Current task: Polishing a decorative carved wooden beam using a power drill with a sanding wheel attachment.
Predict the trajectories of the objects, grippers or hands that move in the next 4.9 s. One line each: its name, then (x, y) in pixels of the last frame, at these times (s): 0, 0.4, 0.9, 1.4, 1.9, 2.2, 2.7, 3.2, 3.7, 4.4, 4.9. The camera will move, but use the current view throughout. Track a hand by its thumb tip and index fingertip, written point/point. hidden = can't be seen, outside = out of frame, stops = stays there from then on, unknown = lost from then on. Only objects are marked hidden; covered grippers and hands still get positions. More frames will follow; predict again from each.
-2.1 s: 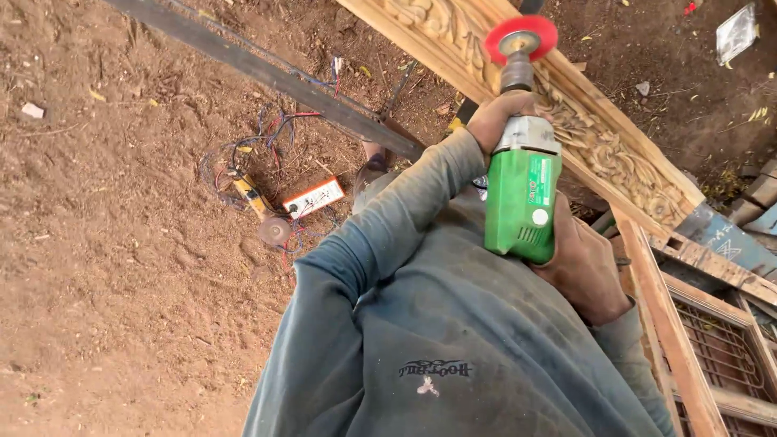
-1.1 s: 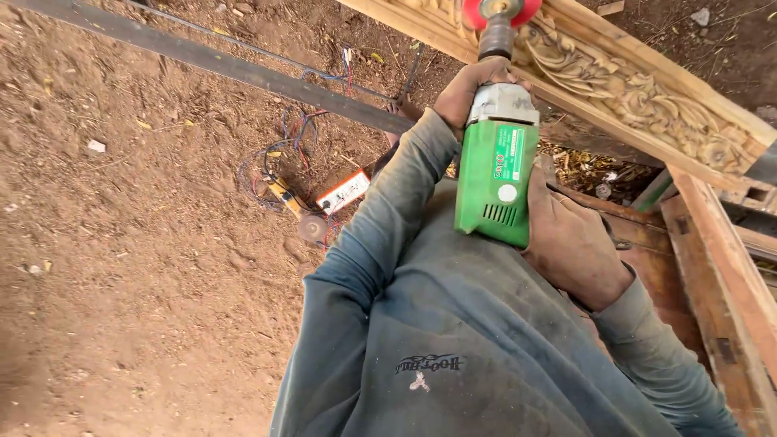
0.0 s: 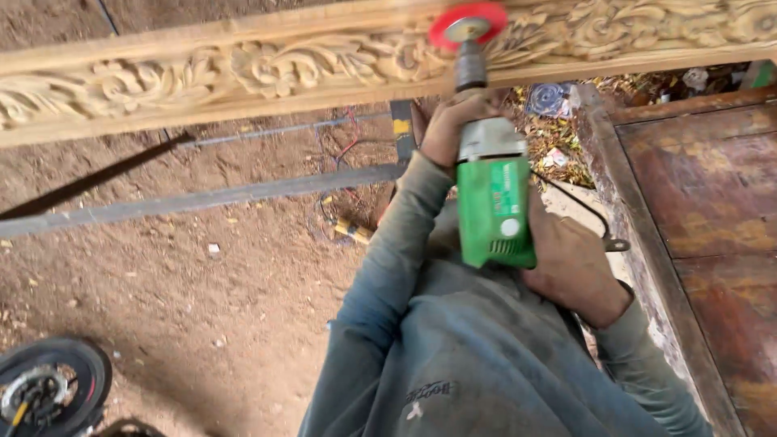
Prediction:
green power drill with red sanding wheel: (492, 170) (430, 150) (417, 137) (422, 117) (425, 123) (421, 121) (438, 102) (478, 110) (510, 128) (541, 133) (547, 120)
left hand: (478, 107)/(492, 108) (411, 91)/(423, 89) (403, 74)/(412, 73) (413, 59)/(425, 61) (413, 64)/(424, 63) (404, 69)/(414, 65) (425, 43)/(434, 43) (464, 56)/(471, 59) (497, 73)/(505, 72) (526, 73)/(532, 80) (523, 68)/(528, 69)
right hand: (512, 252)/(528, 181) (478, 241)/(476, 154) (462, 231)/(456, 143) (457, 198)/(460, 119) (461, 200)/(463, 120) (460, 193)/(459, 117) (477, 174)/(481, 104) (523, 182)/(531, 100) (551, 219)/(551, 130) (574, 195)/(582, 129) (589, 186)/(592, 120)

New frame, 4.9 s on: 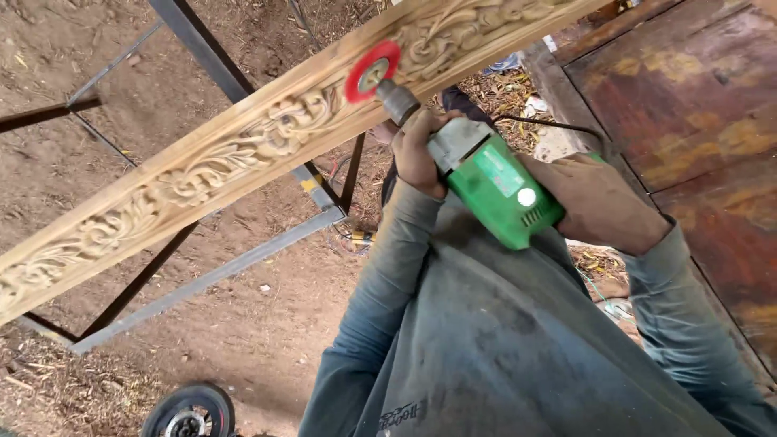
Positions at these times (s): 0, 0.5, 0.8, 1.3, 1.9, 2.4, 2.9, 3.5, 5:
green power drill with red sanding wheel: (477, 163) (476, 168) (500, 158) (510, 141) (513, 134) (516, 128) (522, 117) (505, 128) (518, 132)
left hand: (434, 120)/(440, 117) (439, 118)/(447, 121) (481, 90)/(490, 93) (491, 72)/(501, 73) (501, 63)/(512, 70) (503, 57)/(514, 66) (487, 60)/(502, 61) (467, 79)/(473, 78) (492, 56)/(507, 62)
right hand: (547, 212)/(519, 151) (553, 233)/(518, 164) (533, 239)/(526, 168) (535, 221)/(534, 147) (526, 215)/(533, 149) (534, 205)/(538, 151) (566, 185)/(565, 121) (564, 203)/(548, 139) (549, 208)/(552, 154)

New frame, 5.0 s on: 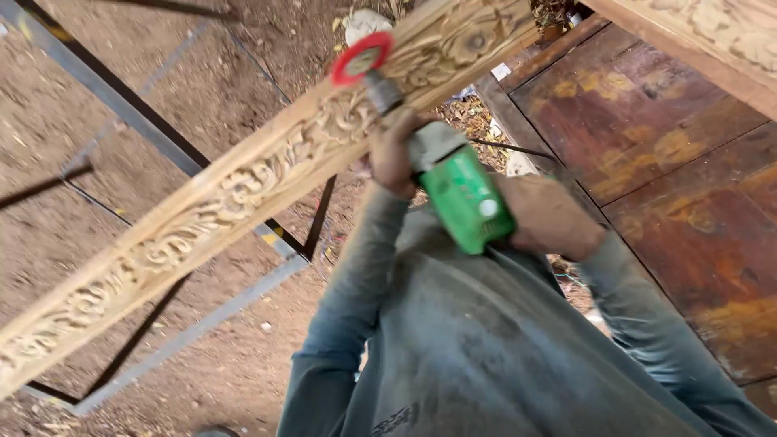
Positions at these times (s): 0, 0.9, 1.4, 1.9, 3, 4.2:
green power drill with red sanding wheel: (448, 168) (472, 157) (494, 127) (497, 114) (485, 121) (472, 131)
left hand: (412, 113)/(426, 115) (462, 90)/(469, 95) (471, 61)/(478, 65) (461, 53)/(473, 57) (448, 59)/(459, 60) (440, 69)/(448, 71)
right hand: (490, 225)/(479, 180) (503, 225)/(515, 193) (533, 196)/(528, 152) (552, 186)/(535, 132) (539, 190)/(520, 149) (518, 194)/(500, 150)

